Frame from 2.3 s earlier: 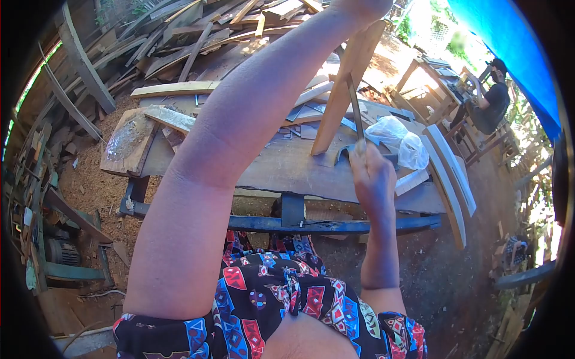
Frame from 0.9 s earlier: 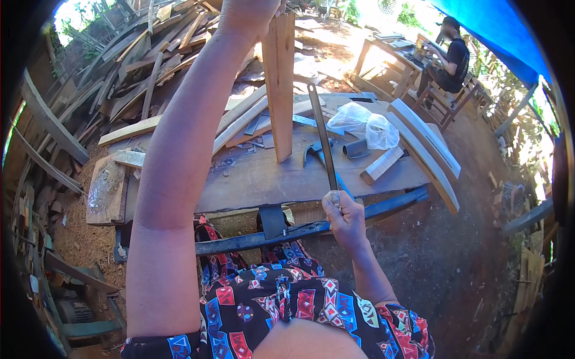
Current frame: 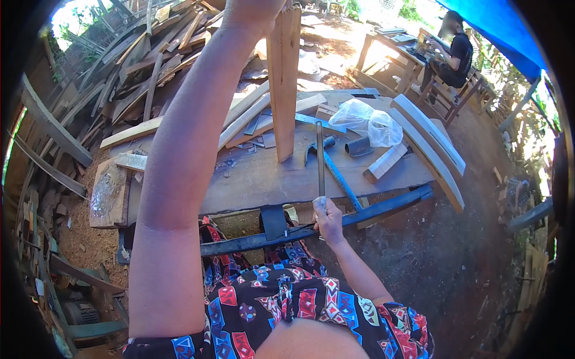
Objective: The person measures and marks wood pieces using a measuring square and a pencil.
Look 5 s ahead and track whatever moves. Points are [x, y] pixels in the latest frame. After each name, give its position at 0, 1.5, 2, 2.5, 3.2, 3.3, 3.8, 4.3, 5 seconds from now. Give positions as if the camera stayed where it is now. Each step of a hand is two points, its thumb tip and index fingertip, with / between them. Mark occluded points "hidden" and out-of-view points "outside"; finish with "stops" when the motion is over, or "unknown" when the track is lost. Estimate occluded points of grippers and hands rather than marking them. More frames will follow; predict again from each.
slotted tapered wooden piece: [283, 79] [272, 88] [272, 85] [283, 86] [294, 89] [289, 89] [280, 87] [274, 86] [282, 85]
long metal file: [321, 163] [294, 141] [293, 137] [291, 116] [299, 114] [301, 128] [294, 120] [293, 120] [295, 112]
right hand: [316, 202]/[314, 206] [309, 198]/[312, 185] [303, 181]/[312, 182] [301, 157]/[308, 156] [306, 148]/[312, 150] [310, 162]/[316, 164] [304, 159]/[310, 162] [303, 163]/[310, 165] [303, 149]/[310, 152]

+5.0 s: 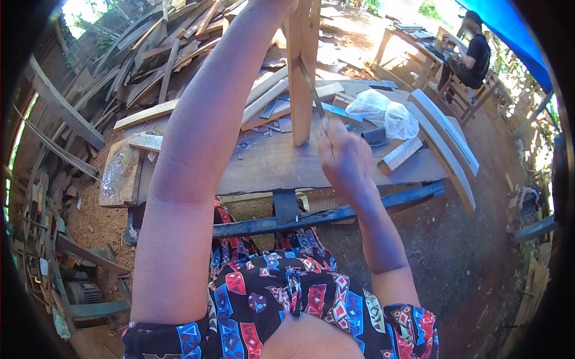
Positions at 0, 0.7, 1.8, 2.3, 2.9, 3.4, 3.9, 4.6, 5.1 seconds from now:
slotted tapered wooden piece: [302, 63] [305, 60] [305, 60] [298, 56] [292, 53] [291, 52] stops
long metal file: [314, 93] [305, 78] [310, 83] [308, 85] [306, 87] [300, 80] [299, 77] [300, 83] [297, 71]
right hand: [320, 130]/[328, 134] [306, 102]/[315, 106] [314, 109]/[322, 115] unknown

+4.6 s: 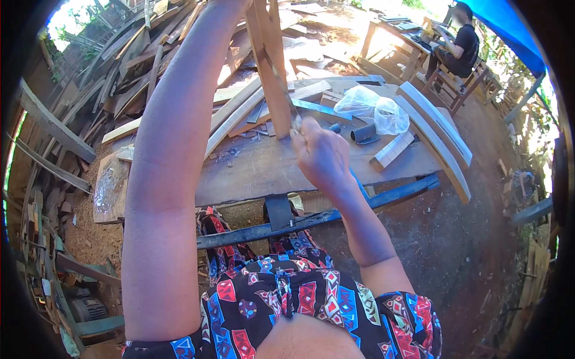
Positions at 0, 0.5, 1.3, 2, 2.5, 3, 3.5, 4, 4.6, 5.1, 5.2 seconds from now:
slotted tapered wooden piece: [270, 57] [268, 53] [264, 56] [264, 54] [265, 51] [293, 48] [271, 55] [244, 58] [230, 61] [230, 65] [232, 66]
long metal file: [283, 88] [279, 76] [286, 95] [290, 105] [306, 129] [313, 140] [313, 140] [316, 134] [277, 105] [271, 117] [269, 111]
right hand: [294, 132]/[305, 137] [288, 110]/[298, 116] [299, 136]/[308, 140] [302, 154]/[312, 155] [312, 177]/[314, 181] [314, 179]/[313, 182] [313, 178]/[311, 180] [315, 176]/[314, 178] [296, 177]/[300, 170] [290, 183]/[296, 173] [285, 170]/[294, 164]

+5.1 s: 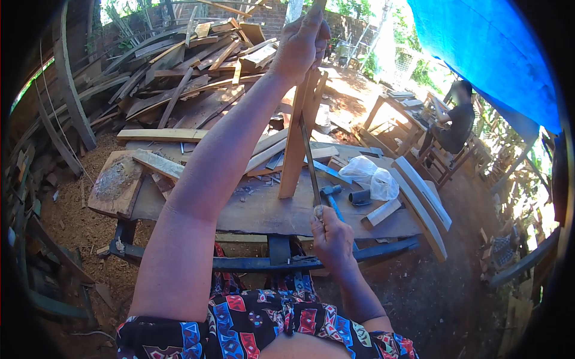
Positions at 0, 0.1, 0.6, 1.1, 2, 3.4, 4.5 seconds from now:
slotted tapered wooden piece: [301, 121] [302, 123] [310, 128] [311, 130] [318, 121] hidden hidden
long metal file: [311, 166] [311, 161] [313, 155] [315, 152] [311, 132] hidden hidden
left hand: [312, 12]/[322, 35] [319, 13]/[327, 38] [345, 19]/[349, 47] [351, 20]/[355, 51] [349, 18]/[353, 47] [347, 15]/[348, 26] [335, 12]/[344, 25]
right hand: [315, 217]/[319, 211] [314, 206]/[319, 204] [312, 182]/[318, 185] [314, 178]/[321, 181] [308, 156]/[316, 160] [311, 193]/[312, 196] [310, 174]/[308, 176]

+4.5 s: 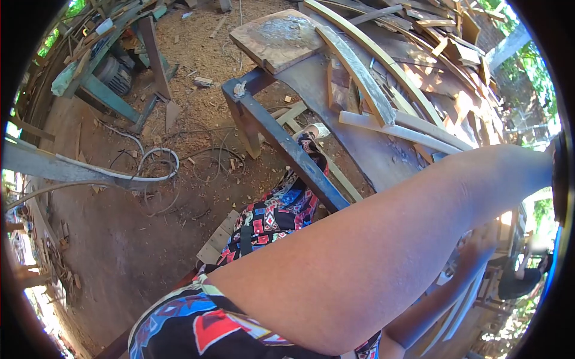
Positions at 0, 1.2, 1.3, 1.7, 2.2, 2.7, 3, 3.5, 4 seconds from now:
slotted tapered wooden piece: hidden [522, 172] [517, 183] [520, 183] [517, 202] [526, 192] stops
long metal file: hidden [490, 206] [495, 203] [487, 210] [499, 211] [507, 190] [510, 184] [510, 182] [495, 200]
right hand: [481, 221]/[476, 219] [470, 232]/[462, 236] [480, 223]/[472, 227] [466, 239]/[459, 245] [485, 220]/[477, 222] [482, 219]/[475, 223] [482, 217]/[474, 222] [480, 218]/[474, 218] [479, 215]/[473, 217]

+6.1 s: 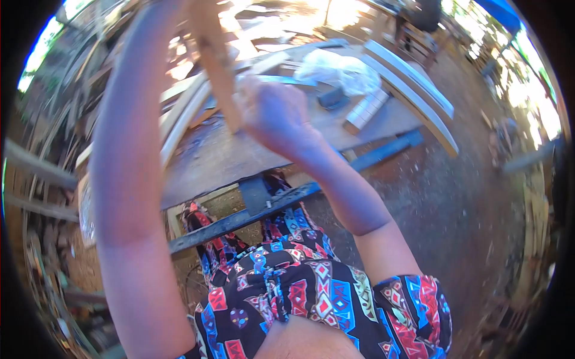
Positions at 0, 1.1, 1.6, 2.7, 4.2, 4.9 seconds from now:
slotted tapered wooden piece: [214, 56] [201, 34] [199, 37] [204, 46] [196, 55] [195, 45]
long metal file: [229, 72] [219, 61] [221, 68] [240, 82] [279, 101] [277, 100]
right hand: [243, 101]/[252, 101] [237, 104]/[241, 95] [243, 108]/[247, 102] [262, 122]/[266, 119] [288, 144]/[294, 145] [291, 142]/[290, 143]

